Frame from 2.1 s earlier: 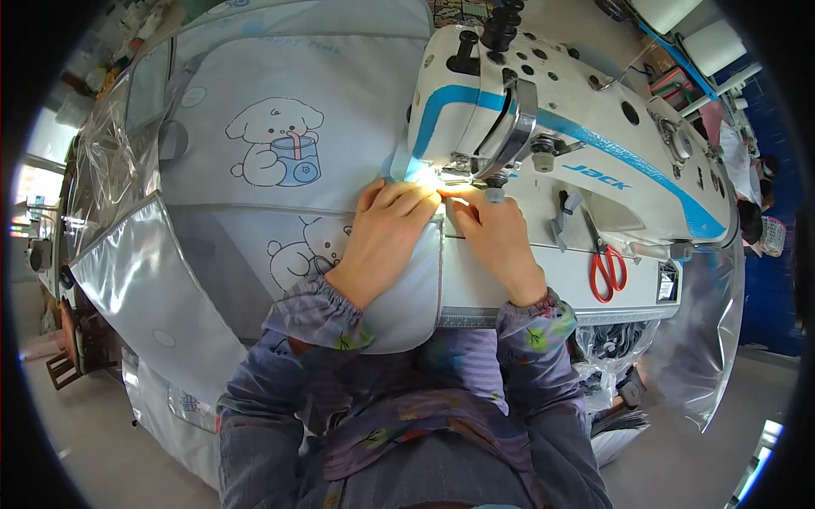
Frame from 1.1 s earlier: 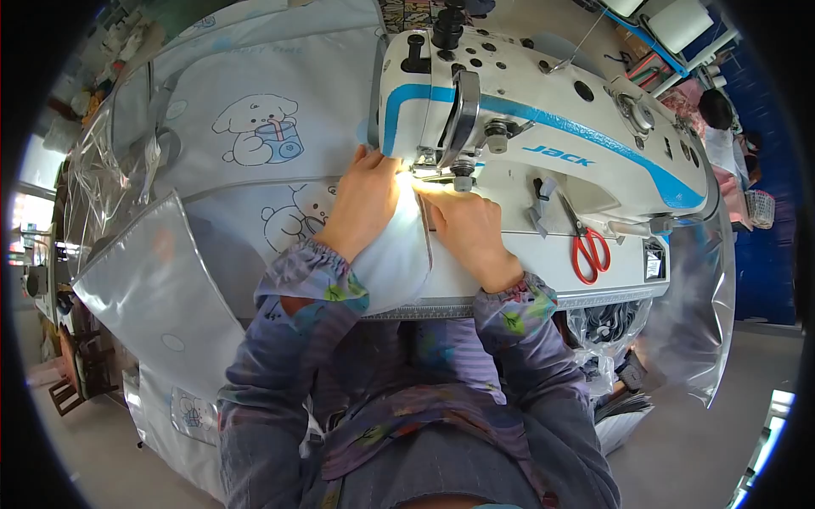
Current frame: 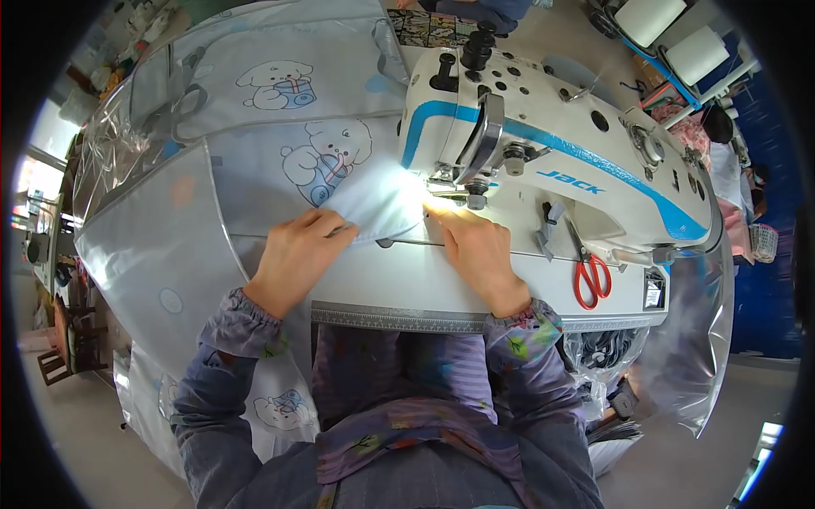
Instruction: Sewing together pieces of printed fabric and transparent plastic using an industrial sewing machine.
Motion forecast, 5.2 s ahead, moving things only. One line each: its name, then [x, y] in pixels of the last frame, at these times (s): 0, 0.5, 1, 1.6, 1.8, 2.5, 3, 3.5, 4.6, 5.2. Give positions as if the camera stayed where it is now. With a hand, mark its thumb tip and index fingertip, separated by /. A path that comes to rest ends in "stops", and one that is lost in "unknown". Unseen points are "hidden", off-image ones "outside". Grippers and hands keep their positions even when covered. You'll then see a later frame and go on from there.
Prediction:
gray puppy-print fabric cover with clear plastic panels: [261, 172] [252, 171] [229, 245] [256, 238] [264, 232] [272, 236] [281, 228] [280, 223] [274, 291] [273, 270]
left hand: [334, 246]/[348, 234] [391, 251]/[392, 245] [152, 322]/[165, 323] [339, 287]/[343, 281] [375, 313]/[383, 301] [399, 299]/[412, 267] [419, 258]/[423, 236] [420, 237]/[421, 229] [262, 342]/[276, 352] [221, 345]/[208, 352]
right hand: [447, 224]/[431, 208] [428, 311]/[417, 291] [337, 382]/[324, 376] [408, 398]/[391, 375] [447, 356]/[442, 320] [439, 275]/[426, 223] [449, 237]/[433, 197] [455, 248]/[448, 215] [410, 375]/[409, 325] [442, 350]/[442, 293]

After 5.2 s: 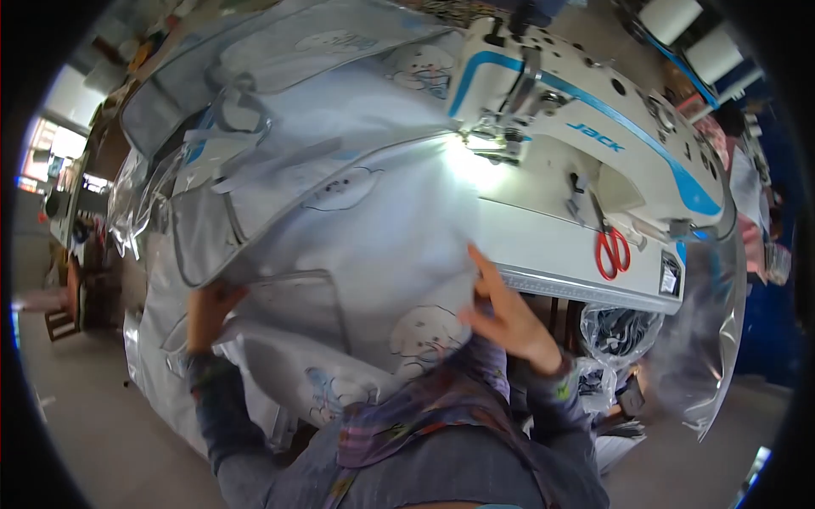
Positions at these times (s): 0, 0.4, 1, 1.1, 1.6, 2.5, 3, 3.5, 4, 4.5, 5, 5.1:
gray puppy-print fabric cover with clear plastic panels: [312, 210] [311, 193] [317, 168] [311, 160] [314, 144] [332, 125] [322, 141] [311, 153] stops
black buckle with gray strap: [576, 195] [576, 195] [576, 195] [576, 195] [576, 195] [576, 195] [576, 195] [538, 213] [496, 217] [496, 228] [496, 238] [494, 229]
left hand: [243, 291]/[229, 297] [192, 264]/[176, 275] [194, 192]/[176, 203] [194, 174]/[176, 184] [209, 105]/[190, 111] [272, 87]/[273, 54] [260, 280]/[255, 268] [496, 227]/[502, 203] [489, 237]/[499, 217] [473, 247]/[495, 221] [488, 243]/[499, 221] [481, 238]/[491, 220]
right hand: [468, 303]/[473, 247] [463, 186]/[467, 163] [457, 215]/[462, 184] [455, 218]/[460, 185] [454, 237]/[462, 198] [405, 309]/[415, 263] [561, 239]/[574, 221] [552, 223]/[555, 227] [539, 222]/[517, 230] [523, 227]/[519, 220] [516, 231]/[511, 220] [512, 232]/[508, 219]

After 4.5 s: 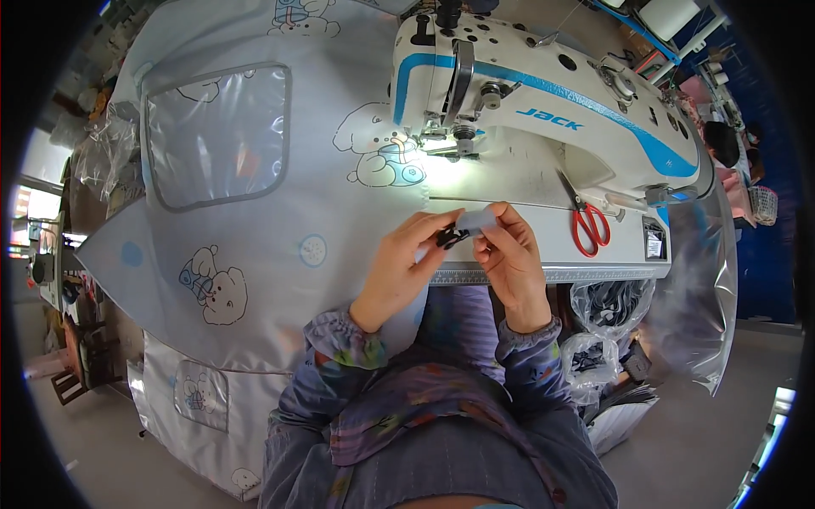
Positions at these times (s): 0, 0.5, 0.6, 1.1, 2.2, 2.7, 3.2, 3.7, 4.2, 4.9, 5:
gray puppy-print fabric cover with clear plastic panels: [265, 188] [265, 188] [265, 188] [265, 188] [265, 188] [262, 189] [264, 188] [267, 176] [270, 166] [265, 142] [264, 141]
black buckle with gray strap: [461, 229] [461, 241] [457, 232] [442, 244] [436, 234] [410, 181] [378, 167] [292, 161] [209, 162] stops
left hand: [442, 251]/[459, 222] [455, 246]/[463, 222] [447, 242]/[455, 222] [441, 236]/[450, 220] [438, 238]/[438, 232] [404, 172]/[400, 164] [405, 200]/[414, 186] [426, 193]/[418, 163] [399, 361]/[413, 334] [330, 287]/[351, 268] [330, 283]/[351, 264]
right hand: [489, 222]/[485, 216] [482, 228]/[476, 217] [478, 230]/[472, 218] [468, 238]/[462, 225] [460, 233]/[464, 212] [427, 179]/[437, 189] [441, 187]/[435, 176] [445, 178]/[435, 166] [429, 212]/[420, 179] stops

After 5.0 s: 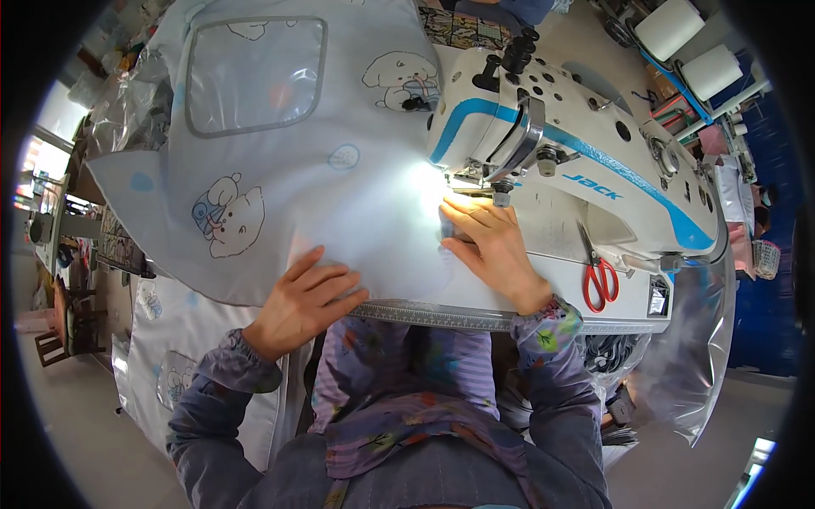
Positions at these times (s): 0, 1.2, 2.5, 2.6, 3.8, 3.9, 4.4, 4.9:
gray puppy-print fabric cover with clear plastic panels: [287, 149] [294, 139] [229, 300] [239, 297] [228, 292] [214, 297] [205, 285] [193, 221]
left hand: [338, 309]/[362, 293] [425, 253]/[427, 239] [149, 436]/[139, 423] [157, 450]/[148, 436] [140, 385]/[123, 390] [125, 379]/[119, 388] [90, 302]/[76, 310] [93, 289]/[87, 296]
right hand: [450, 245]/[447, 209] [458, 237]/[446, 210] [462, 301]/[456, 282] [459, 276]/[459, 243] [433, 346]/[425, 321] [406, 397]/[392, 383] [400, 421]/[361, 358] [181, 354]/[158, 327]

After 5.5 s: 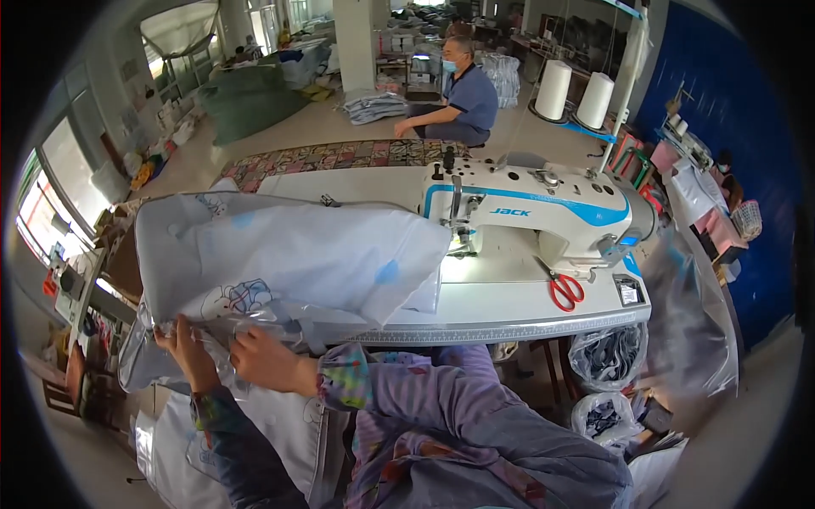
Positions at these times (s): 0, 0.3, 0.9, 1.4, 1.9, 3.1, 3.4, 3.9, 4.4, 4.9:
gray puppy-print fabric cover with clear plastic panels: [280, 270] [276, 295] [275, 324] [280, 317] [276, 334] [286, 332] [288, 321] [289, 293] [289, 297] [292, 299]
left hand: [179, 319]/[164, 316] [142, 345]/[129, 336] [183, 420]/[187, 416] [177, 430]/[179, 425] [180, 465]/[175, 452] [198, 484]/[180, 466] [193, 464]/[181, 452] [177, 412]/[187, 428] [205, 426]/[198, 416] [206, 414]/[205, 414]
right hand: [248, 368]/[246, 362] [309, 508]/[308, 505] [334, 486]/[326, 481] [429, 369]/[435, 334] [424, 366]/[425, 333] [435, 279]/[435, 267] [435, 279]/[436, 268] [433, 277]/[435, 264] [430, 283]/[431, 267] [435, 287]/[435, 269]

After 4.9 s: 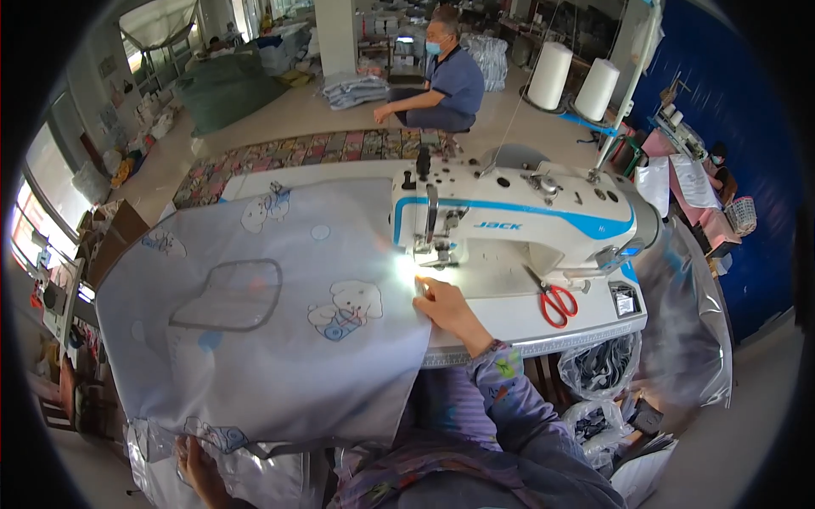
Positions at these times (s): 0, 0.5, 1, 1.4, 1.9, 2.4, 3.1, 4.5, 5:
gray puppy-print fabric cover with clear plastic panels: [261, 318] [265, 313] [267, 308] [267, 301] [269, 283] [267, 266] [272, 266] [268, 274] [254, 292]
left hand: [187, 438]/[186, 438] [189, 413]/[194, 423] [197, 405]/[196, 402] [203, 401]/[202, 402] [199, 366]/[197, 363] [199, 315]/[204, 321] [396, 308]/[414, 290] [138, 307]/[153, 269] [175, 409]/[158, 422]
right hand: [417, 299]/[419, 277] [417, 299]/[419, 278] [419, 302]/[418, 278] [420, 300]/[418, 276] [419, 301]/[418, 278] [415, 290]/[415, 271] [435, 283]/[432, 266] [364, 411]/[359, 381] [348, 379]/[346, 373]

